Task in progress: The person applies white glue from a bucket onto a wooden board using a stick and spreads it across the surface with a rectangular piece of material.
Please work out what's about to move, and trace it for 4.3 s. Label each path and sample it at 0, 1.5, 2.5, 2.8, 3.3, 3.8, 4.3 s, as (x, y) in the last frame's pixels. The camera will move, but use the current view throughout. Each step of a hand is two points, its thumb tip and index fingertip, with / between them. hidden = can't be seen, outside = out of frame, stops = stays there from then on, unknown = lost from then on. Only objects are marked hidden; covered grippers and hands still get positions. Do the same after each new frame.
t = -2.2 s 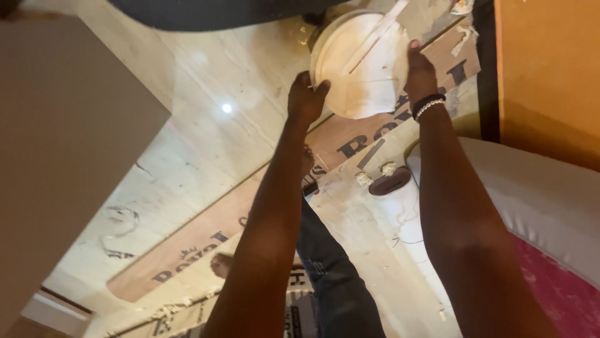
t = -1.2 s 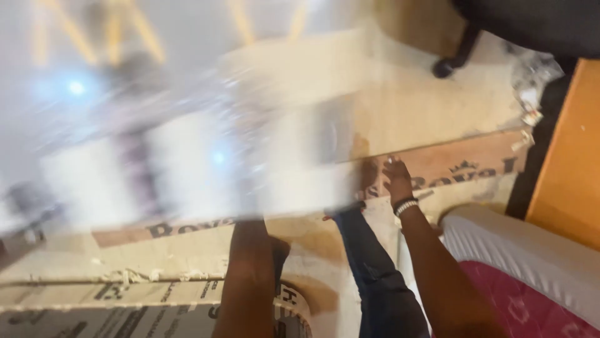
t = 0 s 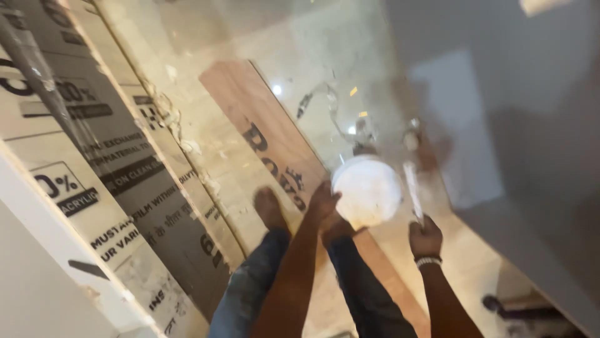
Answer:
white glue bucket: (365, 188) (463, 189) hidden outside outside hidden outside
round white bucket lid: (366, 192) (476, 219) hidden hidden hidden hidden outside
glue-coated wooden stick: (414, 197) (476, 136) (461, 105) (435, 124) (342, 149) outside hidden
left hand: (343, 191)/(334, 177) (323, 233)/(323, 146) unknown
right hand: (411, 223)/(416, 211) outside outside outside outside unknown

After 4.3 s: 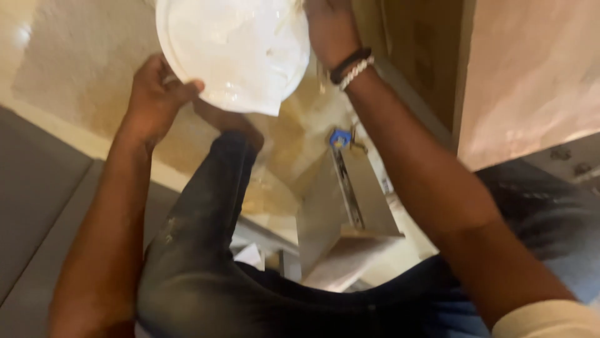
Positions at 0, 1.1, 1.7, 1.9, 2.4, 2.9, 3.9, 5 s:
white glue bucket: (234, 47) (259, 87) stops
round white bucket lid: (232, 42) (242, 78) stops
left hand: (198, 81)/(187, 59) (447, 163)/(430, 163) (564, 211)/outside (576, 64)/outside (586, 250)/outside (574, 3)/outside unknown
right hand: (312, 5)/(312, 10) outside outside outside outside outside outside outside

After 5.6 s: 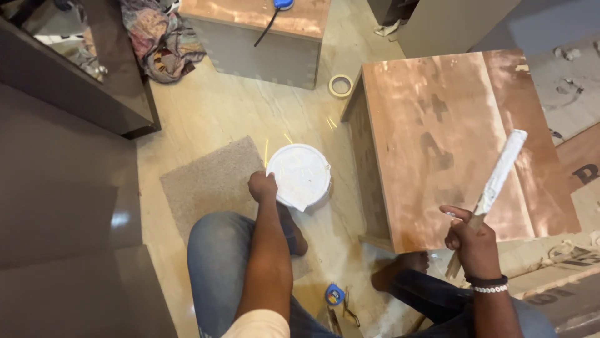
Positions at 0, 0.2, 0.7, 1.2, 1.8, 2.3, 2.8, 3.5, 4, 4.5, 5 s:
round white bucket lid: (298, 176) (299, 182) (299, 176) (302, 175) (307, 173) (309, 176) (288, 143) (261, 89) stops
glue-coated wooden stick: (486, 204) (465, 188) (466, 183) (462, 186) (479, 195) (445, 197) (405, 195) (321, 195) (324, 197) stops
left hand: (272, 174)/(263, 175) (272, 182)/(268, 184) (272, 180)/(264, 184) (276, 173)/(276, 178) (287, 172)/(287, 175) (288, 179)/(288, 185) (253, 154)/(257, 159) (237, 111)/(246, 112) (240, 105)/(248, 105) stops
right hand: (455, 222)/(444, 211) (437, 209)/(427, 199) (436, 202)/(427, 193) (435, 207)/(424, 198) (451, 216)/(439, 204) (428, 219)/(424, 207) (409, 220)/(409, 202) (331, 199)/(332, 198) (337, 227)/(339, 219) (337, 224)/(329, 221) (336, 219)/(328, 218)

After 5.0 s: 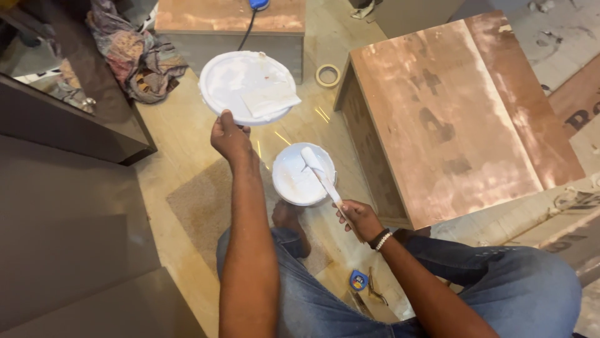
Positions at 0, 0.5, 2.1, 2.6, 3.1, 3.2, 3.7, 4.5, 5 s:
round white bucket lid: (247, 87) (249, 90) hidden (269, 89) (269, 90) (268, 87) (265, 89) (253, 90) (252, 90)
glue-coated wooden stick: (330, 188) (328, 186) (401, 188) (338, 182) (332, 180) (327, 184) (321, 195) (329, 181) (327, 185)
left hand: (225, 110)/(234, 109) (226, 111)/(235, 111) (300, 103)/(303, 102) (243, 117)/(250, 111) (245, 115)/(254, 112) (246, 114)/(255, 112) (244, 113)/(253, 111) (234, 113)/(243, 110) (233, 113)/(242, 109)
right hand: (343, 206)/(335, 207) (343, 203)/(332, 204) (413, 202)/(410, 214) (359, 208)/(358, 195) (357, 184)/(354, 185) (348, 184)/(348, 187) (339, 213)/(340, 205) (349, 203)/(341, 202) (347, 206)/(338, 206)

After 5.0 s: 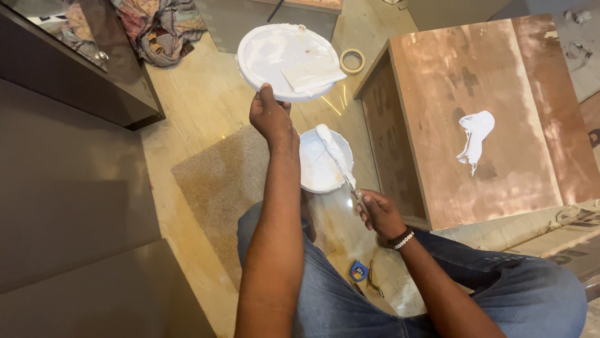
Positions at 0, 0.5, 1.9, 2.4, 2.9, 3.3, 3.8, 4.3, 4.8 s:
round white bucket lid: (289, 62) (286, 63) (340, 76) (332, 75) (327, 62) (321, 59) (317, 60) (314, 59) (312, 58)
glue-coated wooden stick: (346, 173) (395, 164) (453, 183) (419, 200) (337, 176) (334, 180) (344, 173) stops
left hand: (266, 85)/(275, 82) (262, 86)/(270, 86) (313, 89)/(319, 90) (305, 93)/(313, 88) (300, 81)/(307, 80) (297, 80)/(304, 80) (294, 78)/(302, 80) (292, 76)/(300, 77) (290, 76)/(295, 73)
right hand: (366, 197)/(355, 195) (415, 192)/(396, 199) (457, 217)/(434, 222) (443, 230)/(427, 241) (356, 187)/(353, 183) (343, 187)/(348, 186) (368, 198)/(363, 195) (369, 203)/(361, 197) (367, 204)/(360, 198)

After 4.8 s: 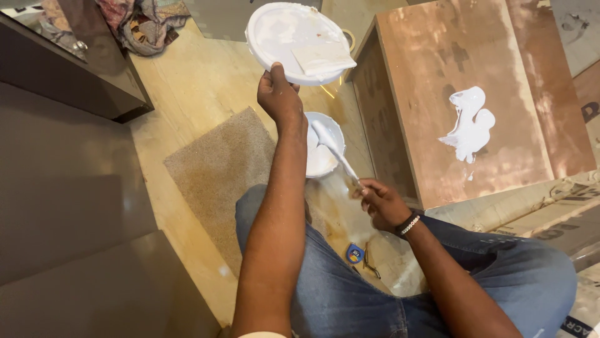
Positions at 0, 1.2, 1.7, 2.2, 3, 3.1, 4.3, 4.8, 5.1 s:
round white bucket lid: (298, 43) (326, 54) (336, 65) (336, 68) (342, 65) (342, 67) (345, 70) (354, 68) (323, 61)
glue-coated wooden stick: (341, 160) (446, 173) (433, 157) (434, 161) (440, 168) (466, 167) (435, 164) (433, 170) (403, 179)
left hand: (276, 64)/(282, 60) (300, 69)/(308, 71) (308, 80)/(313, 78) (307, 82)/(313, 83) (313, 79)/(319, 79) (313, 80)/(319, 80) (318, 84)/(324, 83) (325, 80)/(333, 83) (298, 76)/(307, 68)
right hand: (363, 192)/(356, 187) (447, 201)/(453, 197) (445, 192)/(427, 204) (438, 195)/(430, 199) (442, 201)/(430, 201) (452, 199)/(434, 198) (443, 201)/(435, 198) (444, 206)/(431, 212) (417, 227)/(407, 213)

